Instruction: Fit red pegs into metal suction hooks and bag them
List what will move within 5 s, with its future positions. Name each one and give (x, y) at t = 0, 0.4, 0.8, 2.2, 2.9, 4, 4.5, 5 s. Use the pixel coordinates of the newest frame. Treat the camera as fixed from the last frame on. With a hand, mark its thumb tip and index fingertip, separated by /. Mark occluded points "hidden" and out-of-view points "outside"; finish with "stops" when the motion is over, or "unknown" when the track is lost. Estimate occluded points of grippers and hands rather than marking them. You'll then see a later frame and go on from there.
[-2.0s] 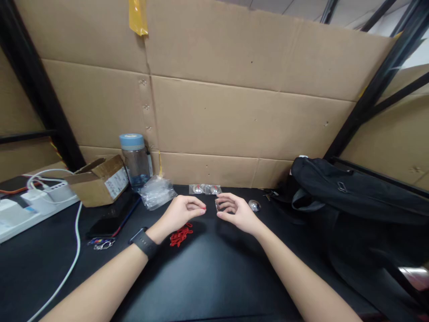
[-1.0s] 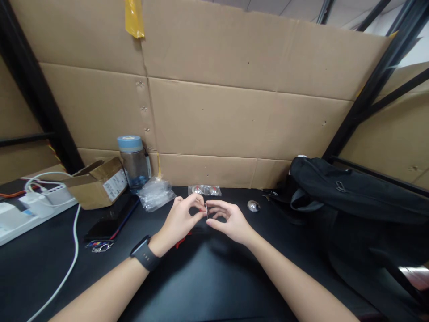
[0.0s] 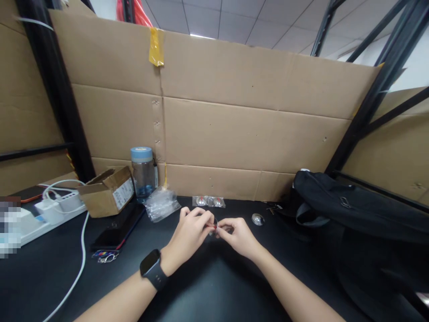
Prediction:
shiny metal disc: (215, 228) (216, 231) (222, 235) (226, 236) stops
shiny metal disc: (258, 219) (258, 219) (258, 219) (257, 220) (218, 228) (218, 224) (216, 233) (212, 243)
red plastic peg: (214, 227) (212, 232) (225, 229) (230, 230) stops
red plastic peg: hidden hidden hidden (201, 222) hidden (213, 222) (213, 231) (212, 239)
left hand: (212, 226)/(212, 226) (215, 243)/(218, 222) (208, 232)/(211, 217) (201, 222)/(199, 223) (219, 227)/(218, 229) (214, 223)/(215, 224) (195, 216)/(196, 217) (183, 235)/(183, 236)
right hand: (217, 230)/(214, 234) (220, 233)/(218, 236) (227, 230)/(227, 232) (259, 228)/(254, 218) (224, 230)/(222, 219) (218, 224)/(216, 226) (221, 228)/(220, 232) (236, 217)/(234, 215)

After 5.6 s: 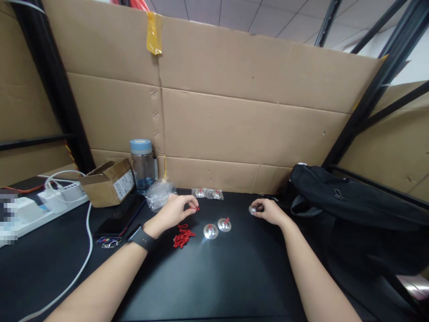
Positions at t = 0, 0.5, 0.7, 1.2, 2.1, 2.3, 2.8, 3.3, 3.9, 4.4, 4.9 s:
shiny metal disc: (225, 225) (225, 225) (225, 225) (225, 225) (225, 225) (225, 225) (225, 225) (225, 225) (225, 225) (224, 224) (219, 212)
shiny metal disc: (210, 232) (210, 232) (210, 232) (210, 232) (210, 232) (210, 232) (210, 232) (210, 232) (210, 232) (212, 232) (208, 212)
shiny metal disc: (254, 209) (218, 204) (211, 208) (211, 209) (210, 212) (219, 213) (233, 215) (241, 216) stops
red plastic peg: (227, 220) (227, 220) (227, 220) (227, 220) (227, 220) (227, 220) (227, 220) (227, 220) (227, 220) (227, 221) (222, 212)
red plastic peg: (210, 228) (210, 228) (210, 228) (210, 228) (210, 228) (210, 228) (210, 228) (210, 228) (210, 228) (208, 220) (205, 212)
red plastic peg: (197, 208) (209, 208) (208, 209) (208, 211) (209, 212) (223, 209) (237, 211) (244, 213) stops
small clear plastic bag: hidden hidden hidden hidden hidden hidden hidden (166, 191) (171, 192) (213, 204) (213, 204)
left hand: (197, 210)/(198, 208) (208, 210)/(209, 211) (209, 210)/(209, 211) (208, 211)/(209, 213) (208, 212)/(210, 212) (195, 215)/(194, 218) (183, 222)/(186, 225) (170, 208)/(174, 204) (173, 197)/(177, 196) (213, 225)/(221, 220) (208, 211)/(210, 215)
right hand: (255, 214)/(252, 208) (221, 215)/(222, 204) (212, 220)/(213, 208) (210, 220)/(214, 208) (215, 213)/(213, 217) (223, 208)/(224, 213) (241, 211)/(241, 214) (247, 209)/(248, 212) (252, 213)/(250, 208) (230, 228)/(225, 219) (222, 212)/(220, 215)

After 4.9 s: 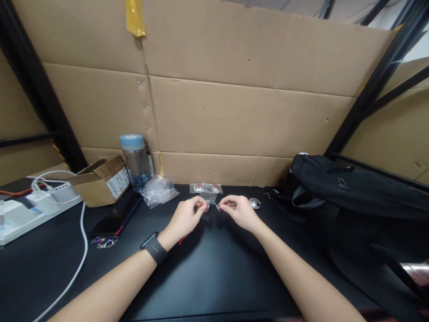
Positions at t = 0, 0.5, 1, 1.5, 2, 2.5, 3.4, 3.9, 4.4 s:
shiny metal disc: (218, 207) (212, 205) (218, 199) (228, 210) (224, 216) (213, 215) (204, 210) (208, 213) (212, 209)
shiny metal disc: (207, 207) (209, 206) (216, 199) (226, 212) (223, 218) (212, 215) (204, 211) (207, 214) hidden
red plastic peg: (221, 207) (222, 203) (223, 199) (229, 203) (228, 213) hidden hidden hidden hidden
small clear plastic bag: (211, 200) (209, 199) (207, 197) (214, 208) (210, 208) (208, 207) (206, 211) (210, 216) (213, 212)
left hand: (206, 206)/(208, 210) (210, 204)/(209, 206) (202, 199)/(204, 192) (211, 226)/(218, 220) (208, 233)/(221, 227) (208, 228)/(221, 228) (201, 220)/(212, 199) (201, 216)/(206, 213) (207, 226)/(214, 218)
right hand: (221, 207)/(219, 209) (214, 214)/(212, 202) (218, 208)/(219, 197) (227, 214)/(227, 207) (221, 224)/(223, 217) (219, 219)/(218, 213) (215, 216)/(213, 207) (210, 222)/(214, 216) (213, 213)/(215, 208)

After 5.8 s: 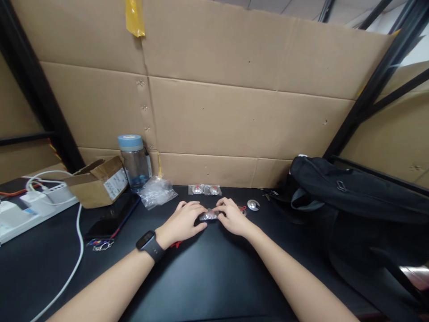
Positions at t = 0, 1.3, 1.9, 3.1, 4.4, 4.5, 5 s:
shiny metal disc: (209, 216) (224, 200) (229, 191) stops
shiny metal disc: (253, 205) hidden hidden (227, 197) (209, 209) (209, 209) (217, 226)
red plastic peg: hidden hidden hidden (197, 200) (207, 209) (208, 209) (219, 222)
small clear plastic bag: (209, 216) (223, 200) (229, 191) stops
left hand: (206, 225)/(209, 215) (193, 201)/(196, 198) (184, 219)/(183, 221) (196, 200)/(194, 203) (206, 209)/(206, 210) (206, 210)/(207, 210) (191, 209)/(195, 207)
right hand: (220, 214)/(212, 214) (231, 200)/(225, 202) (245, 194)/(240, 189) (231, 204)/(226, 191) (211, 210)/(211, 213) (213, 210)/(211, 214) (222, 220)/(223, 222)

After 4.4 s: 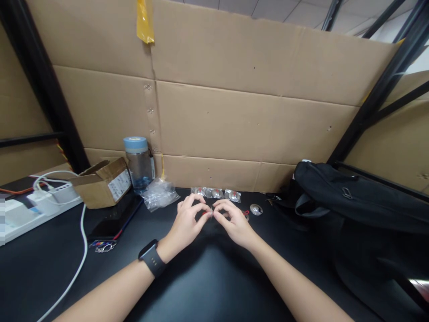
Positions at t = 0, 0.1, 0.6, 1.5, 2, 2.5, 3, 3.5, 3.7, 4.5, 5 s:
shiny metal disc: (245, 216) (245, 216) (243, 215) (240, 214) (241, 218) (228, 209) (218, 213) (216, 212) (225, 203) (231, 227) (224, 228)
shiny metal disc: (212, 213) (212, 213) (220, 230) (221, 232) (217, 234) (209, 208) (215, 212) (214, 212) (223, 203) (230, 230) (224, 229)
red plastic peg: (247, 212) (247, 212) hidden hidden hidden (231, 210) (221, 213) (222, 213) (230, 206) (233, 220) (228, 224)
red plastic peg: (210, 213) (210, 213) (222, 226) (222, 227) (216, 230) (205, 208) (212, 213) (217, 208) (219, 205) hidden hidden
small clear plastic bag: hidden hidden hidden (202, 204) (208, 207) (208, 207) (208, 207) (208, 207) (207, 205) (214, 217) (213, 217)
left hand: (209, 213)/(209, 214) (209, 213)/(210, 214) (194, 212)/(198, 210) (203, 221)/(209, 219) (219, 232)/(218, 233) (207, 207)/(208, 210) (211, 212)/(211, 213) (210, 211)/(209, 204) (204, 212)/(205, 201) (207, 242)/(224, 237) (208, 244)/(224, 241)
right hand: (215, 214)/(214, 217) (216, 214)/(214, 218) (225, 224)/(226, 227) (235, 217)/(234, 216) (247, 217)/(242, 219) (230, 214)/(233, 213) (218, 213)/(219, 205) (215, 218)/(216, 204) (222, 210)/(222, 198) (228, 239)/(227, 225) (225, 237)/(224, 230)

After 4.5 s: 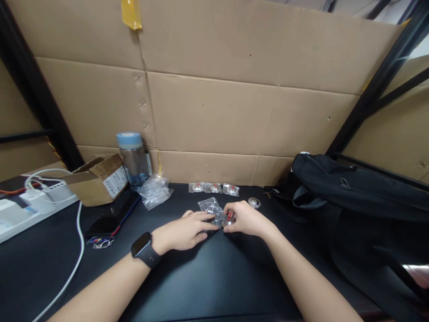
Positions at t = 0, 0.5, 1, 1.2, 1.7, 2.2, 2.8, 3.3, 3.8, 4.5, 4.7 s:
shiny metal disc: (229, 220) (222, 221) (216, 217) (213, 211) (211, 209) (211, 206) (215, 212) (214, 212) (247, 191) (241, 189) (241, 189)
red plastic peg: (231, 214) (226, 217) (218, 212) (216, 209) (213, 207) hidden hidden (215, 211) (249, 189) hidden hidden
small clear plastic bag: (212, 211) (211, 211) (211, 213) (213, 215) (211, 214) (212, 203) (214, 213) (213, 213) (246, 191) (241, 189) (241, 189)
left hand: (205, 235)/(222, 230) (207, 238)/(222, 234) (205, 235)/(222, 232) (205, 238)/(221, 233) (202, 216)/(207, 209) (203, 205)/(203, 208) (208, 215)/(208, 213) (204, 211)/(205, 212) (200, 210)/(203, 207) (191, 223)/(187, 223) (181, 222)/(184, 224)
right hand: (226, 232)/(225, 219) (223, 230)/(222, 223) (217, 218)/(222, 204) (216, 209)/(221, 197) (223, 213)/(220, 206) (221, 207)/(222, 208) (220, 220)/(213, 212) (214, 216)/(213, 207) (249, 193)/(247, 190) (249, 195)/(249, 190) (253, 207)/(248, 198)

